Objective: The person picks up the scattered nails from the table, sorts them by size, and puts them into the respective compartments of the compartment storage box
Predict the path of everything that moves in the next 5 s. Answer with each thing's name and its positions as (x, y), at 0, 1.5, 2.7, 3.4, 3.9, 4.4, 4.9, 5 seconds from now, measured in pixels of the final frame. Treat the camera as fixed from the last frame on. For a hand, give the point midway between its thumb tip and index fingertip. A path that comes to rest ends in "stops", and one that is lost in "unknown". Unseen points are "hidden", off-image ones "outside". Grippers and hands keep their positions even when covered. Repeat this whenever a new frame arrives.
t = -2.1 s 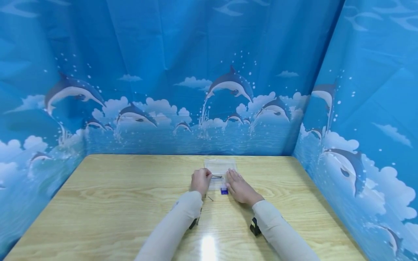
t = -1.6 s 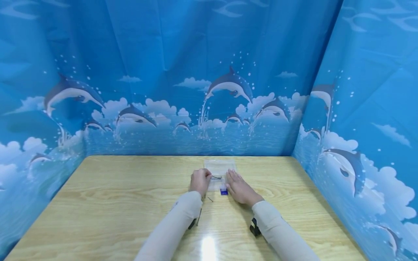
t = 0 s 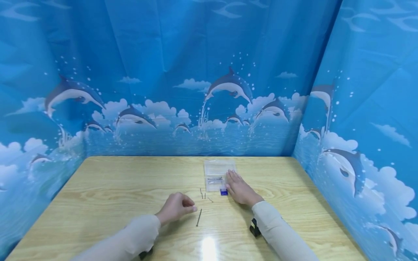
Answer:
long steel nail: (199, 217) (199, 214) (196, 202) (204, 183) (209, 176) (214, 175) stops
left hand: (195, 208) (197, 223) (190, 210) (197, 186) (204, 177) (209, 175) stops

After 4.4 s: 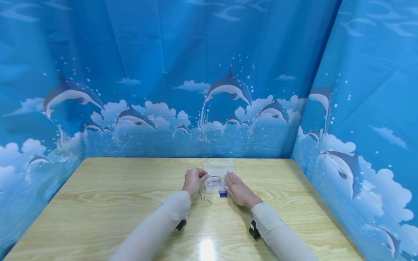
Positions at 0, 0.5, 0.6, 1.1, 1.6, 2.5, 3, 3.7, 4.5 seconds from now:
left hand: (208, 177) (211, 178) (211, 178) (210, 177) (209, 175) (197, 185) (199, 191) stops

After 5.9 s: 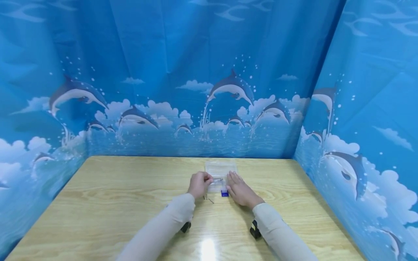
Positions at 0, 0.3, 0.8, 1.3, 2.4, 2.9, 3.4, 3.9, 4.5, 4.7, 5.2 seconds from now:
short steel nail: (203, 197) (203, 197) (203, 197) (203, 197) (203, 197) (204, 197) (205, 197) (205, 191) (215, 179) stops
left hand: (213, 181) (214, 182) (214, 182) (213, 181) (202, 195) (202, 195) (202, 195) (201, 191) (213, 182) stops

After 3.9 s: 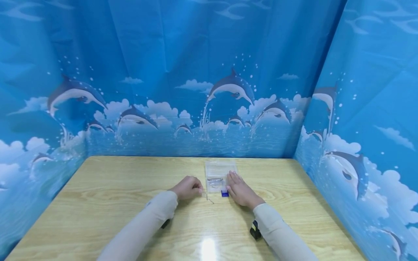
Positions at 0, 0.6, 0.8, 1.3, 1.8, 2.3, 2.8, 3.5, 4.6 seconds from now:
short steel nail: (205, 191) (216, 179) (216, 181) (216, 182) (216, 183) (215, 184) hidden hidden hidden
left hand: (201, 192) (213, 182) (214, 182) (214, 183) (214, 183) (212, 183) (203, 189) (206, 201) (203, 199)

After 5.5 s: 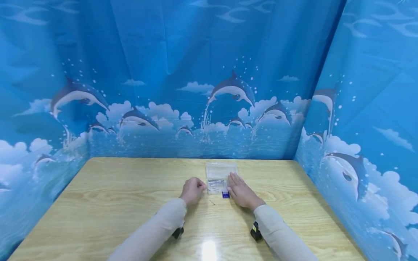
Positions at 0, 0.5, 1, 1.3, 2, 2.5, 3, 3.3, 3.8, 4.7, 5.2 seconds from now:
short steel nail: (212, 202) (212, 202) (212, 202) (212, 202) (212, 202) (212, 202) (212, 202) (213, 203) (213, 203) (213, 202) (213, 189)
left hand: (205, 188) (213, 182) (215, 182) (215, 183) (215, 183) (210, 190) (209, 201) (210, 202) (210, 202) (209, 202) (209, 192)

